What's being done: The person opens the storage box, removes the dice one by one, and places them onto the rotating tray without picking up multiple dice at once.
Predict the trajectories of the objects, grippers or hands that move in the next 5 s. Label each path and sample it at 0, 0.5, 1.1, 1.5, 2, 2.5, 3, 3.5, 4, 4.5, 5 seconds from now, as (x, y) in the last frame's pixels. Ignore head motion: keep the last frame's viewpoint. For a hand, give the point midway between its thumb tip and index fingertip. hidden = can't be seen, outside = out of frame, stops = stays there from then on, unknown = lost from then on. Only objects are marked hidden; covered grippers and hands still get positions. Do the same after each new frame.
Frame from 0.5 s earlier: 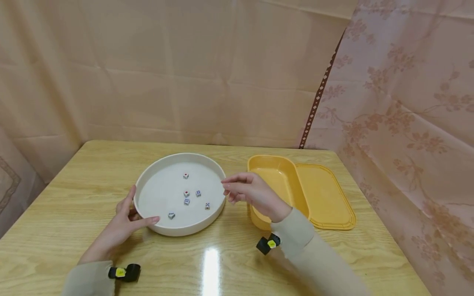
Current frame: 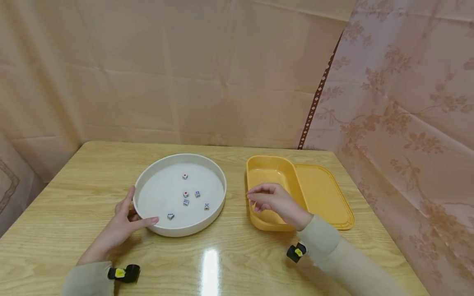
right hand: (248, 196) (260, 206) (260, 218) (261, 221) (262, 222) (261, 222) (261, 220) (260, 215) (262, 208) (264, 198) (262, 191)

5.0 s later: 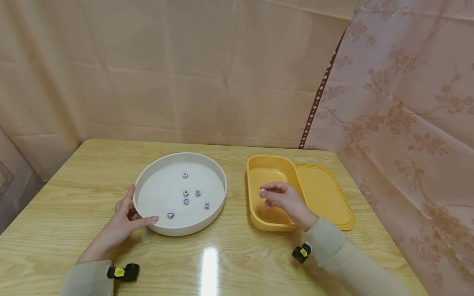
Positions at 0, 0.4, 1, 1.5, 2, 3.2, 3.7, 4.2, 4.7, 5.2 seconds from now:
small white die with colored pips: (263, 192) (256, 189) (235, 188) (216, 190) (200, 192) (181, 192) (176, 192) (173, 195) stops
right hand: (262, 191) (254, 188) (232, 187) (213, 190) (198, 194) (178, 192) (172, 193) (171, 197) stops

